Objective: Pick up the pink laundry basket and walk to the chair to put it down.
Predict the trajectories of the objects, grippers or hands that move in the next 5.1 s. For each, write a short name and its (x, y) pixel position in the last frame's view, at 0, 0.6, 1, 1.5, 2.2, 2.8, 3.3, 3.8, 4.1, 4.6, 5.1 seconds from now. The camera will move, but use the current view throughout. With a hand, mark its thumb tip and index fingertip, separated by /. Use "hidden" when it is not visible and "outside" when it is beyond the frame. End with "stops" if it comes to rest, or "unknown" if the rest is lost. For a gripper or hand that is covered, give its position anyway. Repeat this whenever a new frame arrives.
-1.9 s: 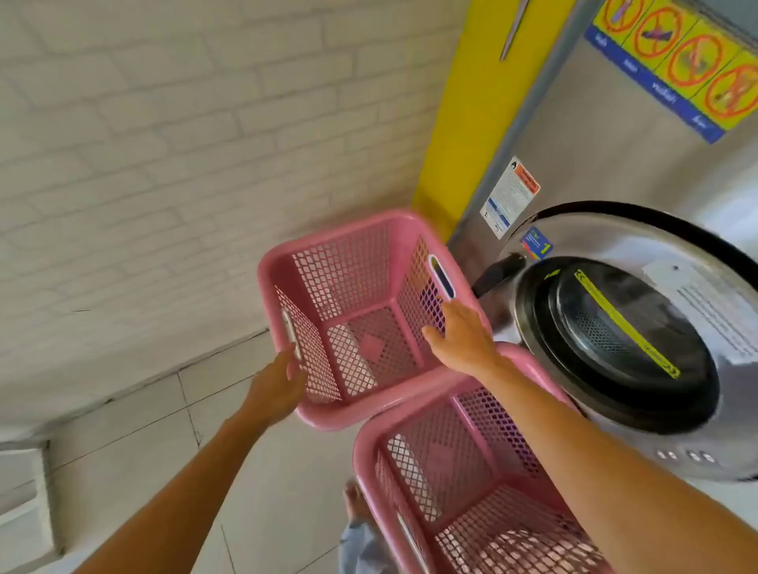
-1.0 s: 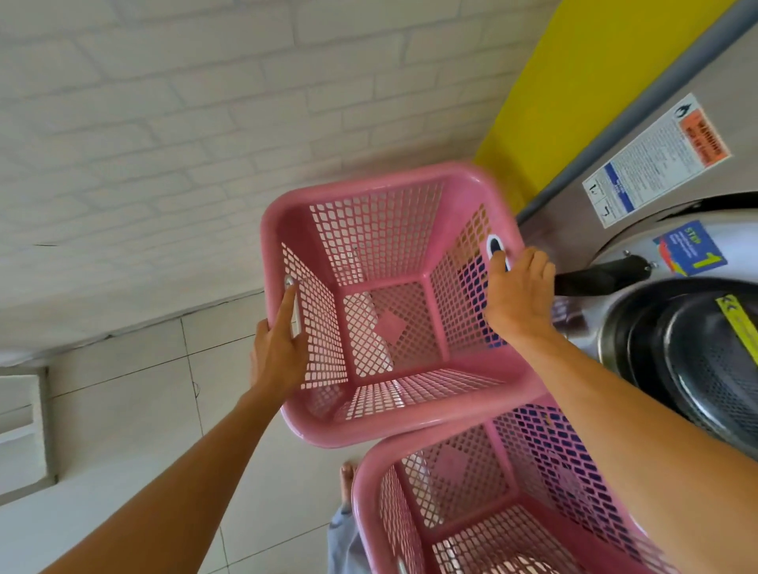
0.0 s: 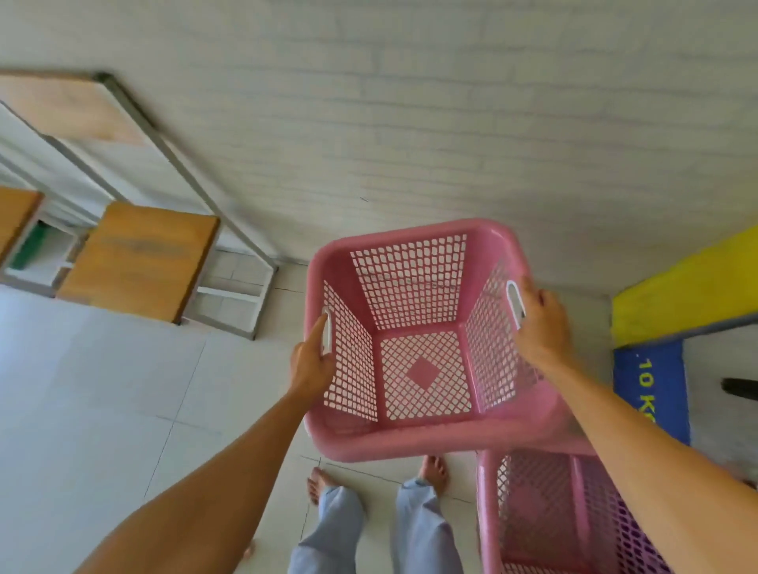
pink laundry basket: (422, 341) (174, 392) (10, 442) outside outside outside outside outside outside outside outside
left hand: (330, 350)/(327, 313) (78, 438)/(63, 390) outside outside outside outside outside outside outside outside outside
right hand: (528, 326)/(522, 279) (282, 330)/(260, 282) (127, 338)/(101, 308) outside outside outside outside outside outside outside outside

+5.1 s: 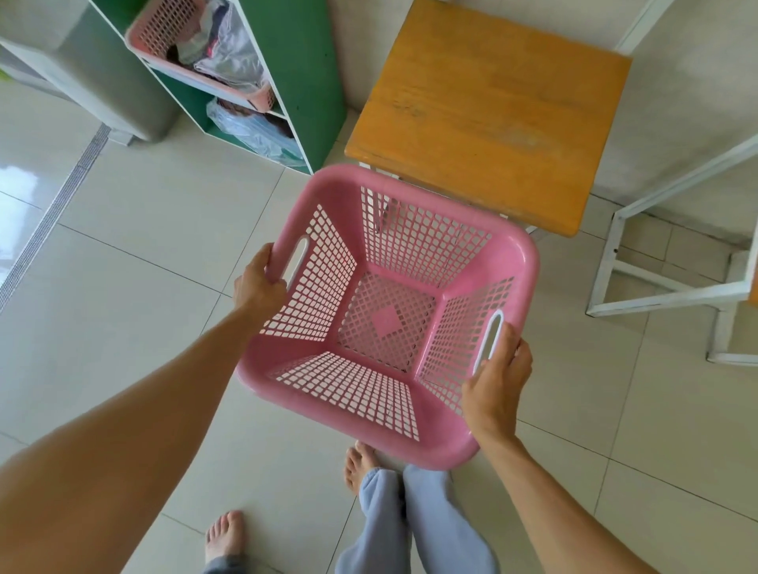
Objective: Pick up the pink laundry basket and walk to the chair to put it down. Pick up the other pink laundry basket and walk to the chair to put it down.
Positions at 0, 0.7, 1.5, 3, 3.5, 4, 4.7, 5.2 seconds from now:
pink laundry basket: (388, 314) (382, 298) stops
left hand: (273, 286)/(281, 251) (302, 303)/(301, 245) outside unknown
right hand: (487, 378)/(507, 323) (485, 350)/(506, 301) outside unknown

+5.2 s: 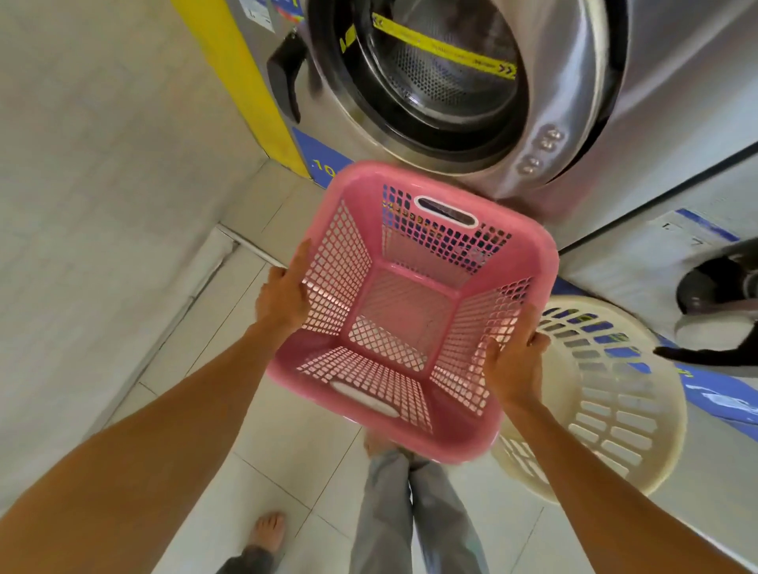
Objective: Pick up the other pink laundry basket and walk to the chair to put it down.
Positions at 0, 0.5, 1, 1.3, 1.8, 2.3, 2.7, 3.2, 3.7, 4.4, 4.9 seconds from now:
pink laundry basket: (405, 310) (399, 324) (346, 373) (287, 415) outside outside outside outside outside outside outside
left hand: (302, 282)/(305, 239) (284, 309)/(280, 262) (184, 428)/(147, 370) (91, 549)/(11, 504) outside outside unknown
right hand: (497, 343)/(533, 304) (501, 348)/(523, 293) (471, 351)/(484, 281) (410, 365)/(400, 276) (191, 501)/(120, 438) outside outside outside outside outside outside

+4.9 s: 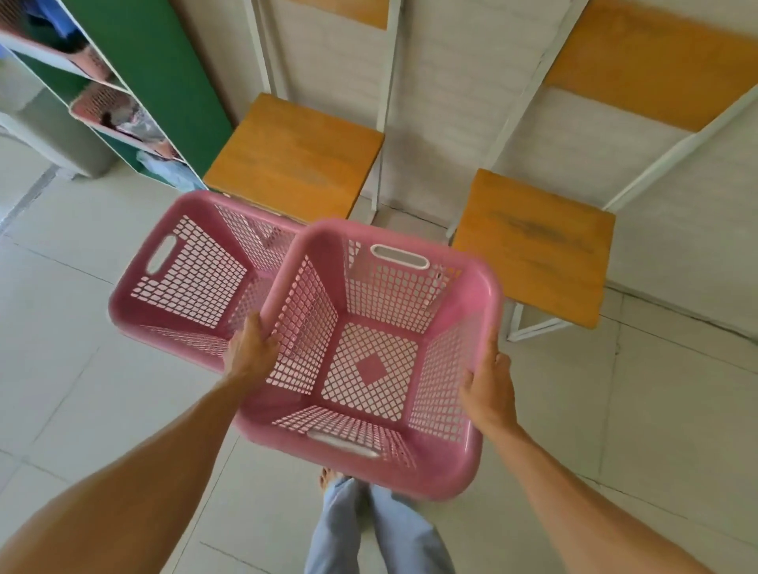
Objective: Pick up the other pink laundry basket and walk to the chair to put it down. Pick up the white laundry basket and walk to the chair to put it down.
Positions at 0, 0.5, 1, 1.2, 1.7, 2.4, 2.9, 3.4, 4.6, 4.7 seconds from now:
pink laundry basket: (373, 355) (380, 353) (383, 346) (381, 338) (378, 342) (377, 344) (364, 325) stops
left hand: (270, 338)/(263, 322) (294, 328)/(290, 307) (301, 328)/(298, 311) (302, 327)/(300, 307) (304, 327)/(300, 310) (304, 335)/(300, 306) (348, 345)/(349, 319) (516, 433)/(510, 404) outside outside
right hand: (472, 369)/(496, 323) (453, 376)/(475, 336) (450, 365)/(470, 333) (448, 362)/(470, 334) (447, 367)/(469, 342) (442, 365)/(464, 340) (446, 366)/(463, 342) (656, 491)/(678, 465) outside outside

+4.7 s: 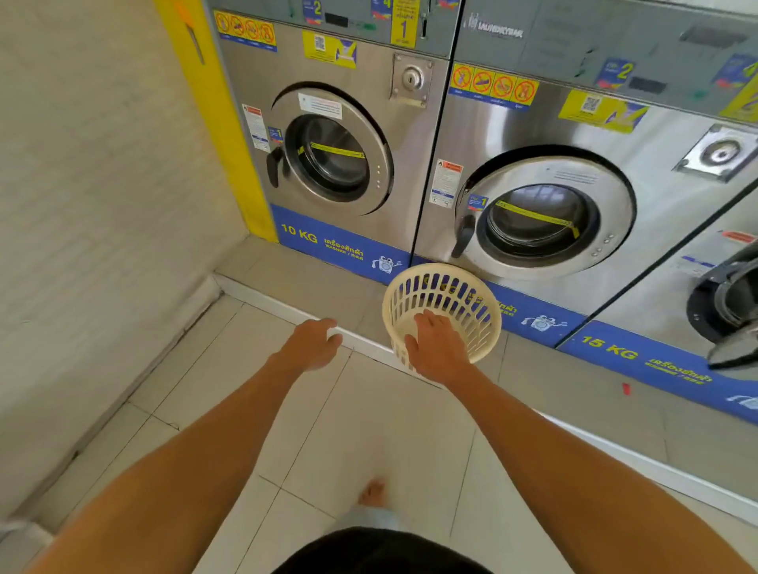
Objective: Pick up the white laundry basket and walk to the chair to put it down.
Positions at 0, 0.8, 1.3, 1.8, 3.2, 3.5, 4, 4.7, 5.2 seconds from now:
round white laundry basket: (442, 312) (442, 312) (442, 312) (442, 312) (381, 363) (321, 408) (172, 567) outside outside
left hand: (338, 337)/(333, 325) (405, 296)/(393, 288) (416, 312)/(407, 305) (406, 328)/(394, 317) (338, 422)/(304, 404) (279, 489)/(230, 486) outside outside outside
right hand: (410, 336)/(420, 323) (471, 283)/(474, 276) (480, 295)/(481, 286) (479, 315)/(481, 298) (422, 322)/(406, 295) (362, 344)/(339, 318) (217, 444)/(172, 425) outside outside

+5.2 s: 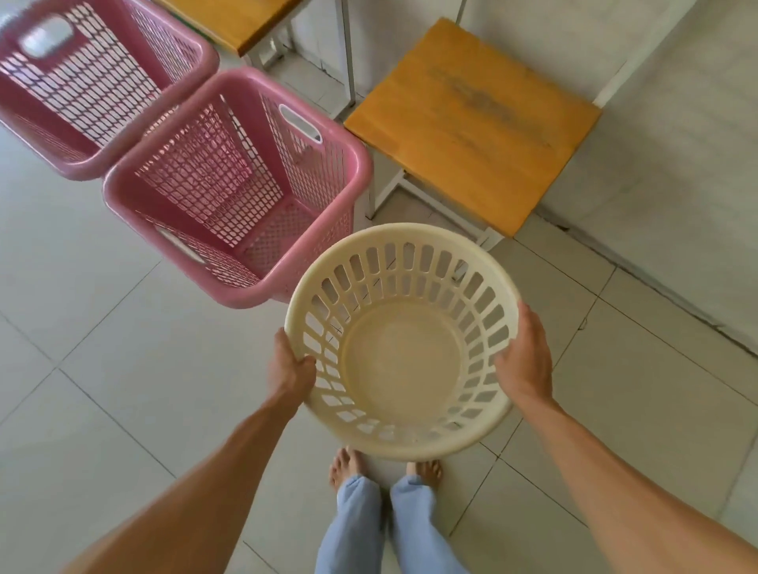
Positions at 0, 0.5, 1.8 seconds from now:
round white laundry basket: (403, 342) (396, 334) (388, 306)
left hand: (308, 361)/(293, 333) (320, 349)/(304, 328) (317, 330)/(304, 313)
right hand: (510, 352)/(524, 300) (490, 339)/(497, 305) (466, 312)/(477, 282)

